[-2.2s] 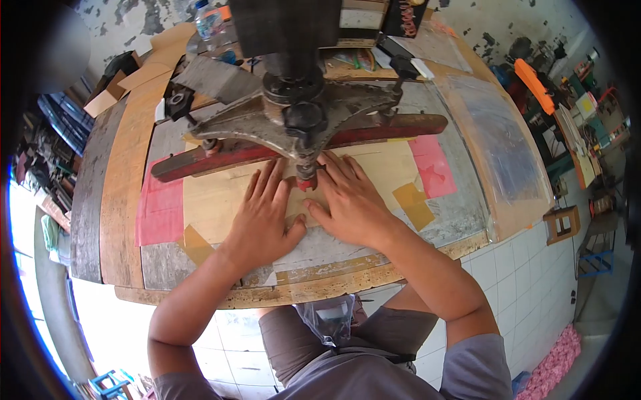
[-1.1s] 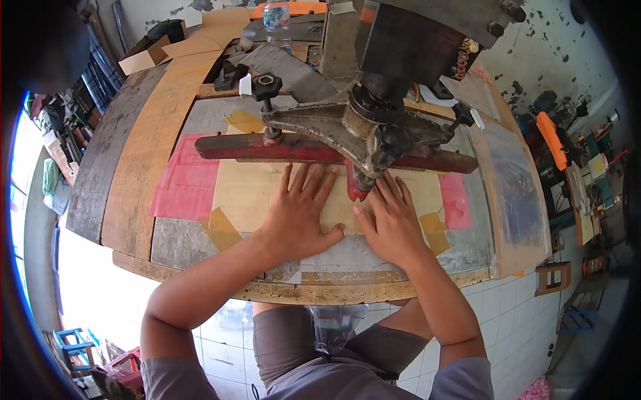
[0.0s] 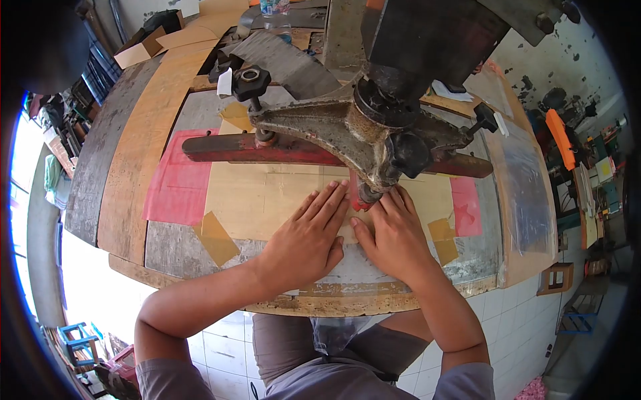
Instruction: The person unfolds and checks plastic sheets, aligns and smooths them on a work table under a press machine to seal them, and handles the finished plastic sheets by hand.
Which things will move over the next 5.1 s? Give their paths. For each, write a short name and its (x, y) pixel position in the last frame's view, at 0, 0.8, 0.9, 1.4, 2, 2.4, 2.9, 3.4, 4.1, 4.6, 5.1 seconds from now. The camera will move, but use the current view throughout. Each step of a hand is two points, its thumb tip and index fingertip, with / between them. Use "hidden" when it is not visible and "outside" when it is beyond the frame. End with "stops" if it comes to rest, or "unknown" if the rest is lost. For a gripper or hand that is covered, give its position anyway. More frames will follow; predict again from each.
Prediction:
left hand: (339, 241)/(342, 201) (340, 241)/(343, 202) (341, 241)/(342, 202) (341, 241)/(341, 205) (340, 242)/(343, 206) (341, 240)/(340, 207) (341, 240)/(343, 204) (343, 242)/(346, 202) (282, 326)/(267, 303) (282, 304)/(269, 295) (283, 301)/(269, 294)
right hand: (357, 222)/(370, 194) (361, 223)/(369, 190) (364, 223)/(372, 191) (371, 224)/(372, 203) (373, 220)/(378, 197) (372, 220)/(378, 193) (372, 219)/(377, 192) (373, 220)/(378, 200) (388, 318)/(399, 297) (384, 314)/(393, 295) (383, 313)/(393, 293)

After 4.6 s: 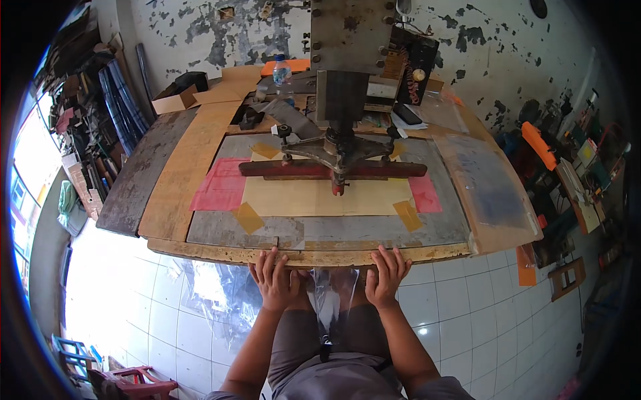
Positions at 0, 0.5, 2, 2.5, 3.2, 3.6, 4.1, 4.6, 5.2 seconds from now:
clear plastic bag: (334, 262) (334, 262) (334, 262) (334, 262) (334, 262) (334, 262) (334, 262) (339, 266) (334, 284)
left hand: (292, 271)/(283, 256) (293, 269)/(283, 256) (292, 269)/(283, 258) (293, 270)/(283, 258) (293, 269)/(283, 257) (294, 269)/(283, 258) (294, 271)/(286, 257) (294, 271)/(284, 257) (305, 239)/(300, 218)

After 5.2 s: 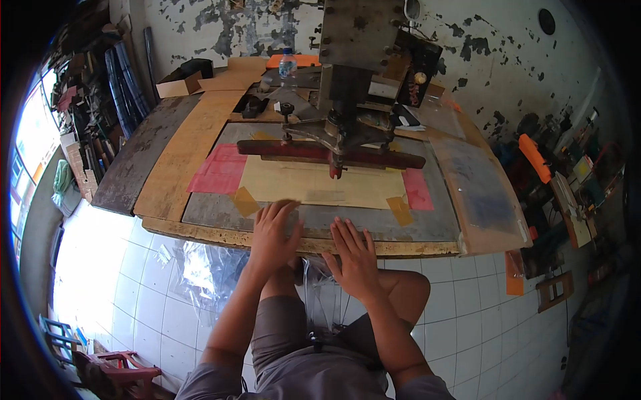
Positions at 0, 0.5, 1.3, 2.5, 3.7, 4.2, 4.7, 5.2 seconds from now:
clear plastic bag: (324, 272) (326, 273) (341, 278) (322, 281) (352, 309) (348, 312) (345, 300) (341, 299)
left hand: (300, 224)/(296, 203) (325, 207)/(320, 200) (352, 228)/(347, 207) (290, 203)/(294, 202) (314, 296)/(311, 286) (307, 297)/(323, 310) (294, 275)/(311, 289) (292, 271)/(313, 281)
right hand: (326, 254)/(336, 226) (333, 266)/(335, 243) (390, 233)/(385, 231) (316, 297)/(364, 262) (384, 297)/(383, 290) (384, 301)/(387, 291) (348, 325)/(349, 319) (357, 308)/(361, 307)

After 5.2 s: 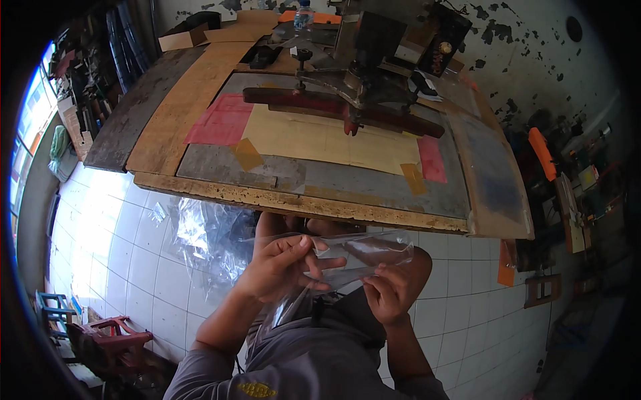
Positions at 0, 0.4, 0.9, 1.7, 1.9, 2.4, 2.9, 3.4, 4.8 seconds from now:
clear plastic bag: (346, 268) (341, 267) (348, 272) (349, 284) (356, 283) (359, 282) (365, 281) (354, 274) (341, 224)
left hand: (297, 234)/(321, 246) (294, 225)/(304, 251) (310, 252)/(322, 259) (356, 276)/(361, 267) (360, 276)/(366, 266) (322, 257)/(320, 229) (301, 252)/(289, 241) (283, 226)/(278, 201) (295, 175)/(296, 167)
right hand: (362, 280)/(368, 279) (359, 279)/(371, 277) (386, 276)/(382, 276) (361, 281)/(368, 257) (367, 280)/(372, 257) (411, 253)/(410, 245) (430, 237)/(425, 231) (444, 211)/(435, 210) (422, 190)/(419, 186)

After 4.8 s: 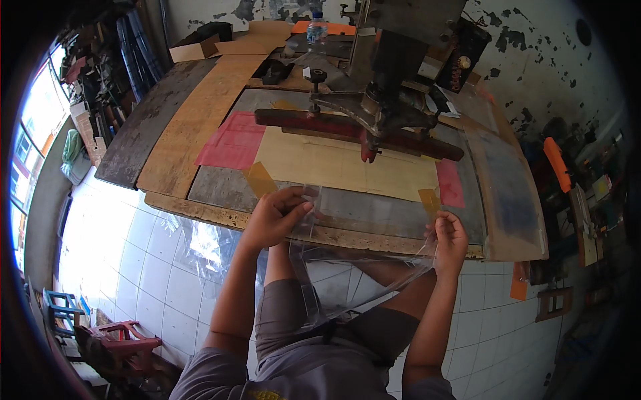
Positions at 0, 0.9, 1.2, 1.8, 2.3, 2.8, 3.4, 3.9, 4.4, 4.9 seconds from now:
clear plastic bag: (356, 255) (348, 263) (349, 265) (342, 271) (340, 271) (350, 270) (352, 272) (354, 278) (357, 282) (362, 289)
left hand: (310, 206)/(311, 196) (298, 195)/(297, 168) (294, 192)/(294, 166) (293, 193)/(296, 168) (291, 190)/(293, 167) (294, 192)/(294, 165) (294, 192)/(292, 163) (296, 196)/(296, 167) (298, 206)/(298, 178) (303, 224)/(301, 185)
right hand: (439, 219)/(437, 214) (426, 233)/(422, 223) (428, 242)/(417, 230) (427, 263)/(403, 234) (418, 266)/(413, 255) (433, 242)/(434, 238) (435, 229)/(433, 226) (442, 234)/(441, 223) (446, 241)/(445, 240) (461, 237)/(459, 237)

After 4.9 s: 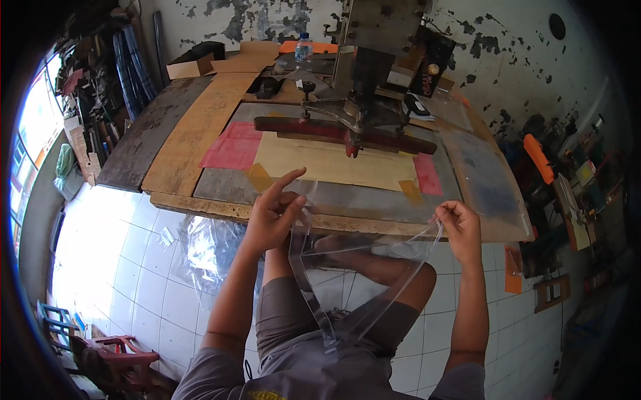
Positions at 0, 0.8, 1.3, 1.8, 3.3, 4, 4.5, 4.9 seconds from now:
clear plastic bag: (356, 258) (373, 247) (372, 243) (365, 233) (340, 208) (348, 207) (350, 203) (354, 195)
left hand: (301, 201)/(299, 170) (309, 174)/(316, 162) (296, 175)/(296, 156) (293, 175)/(292, 156) (298, 153)/(299, 153) (321, 202)/(309, 162) (312, 192)/(312, 163) (319, 183)/(314, 158)
right hand: (438, 208)/(436, 210) (460, 182)/(457, 179) (453, 183)/(452, 179) (442, 174)/(439, 177) (389, 154)/(398, 170) (376, 195)/(387, 174) (380, 193)/(392, 169) (387, 185)/(394, 162)

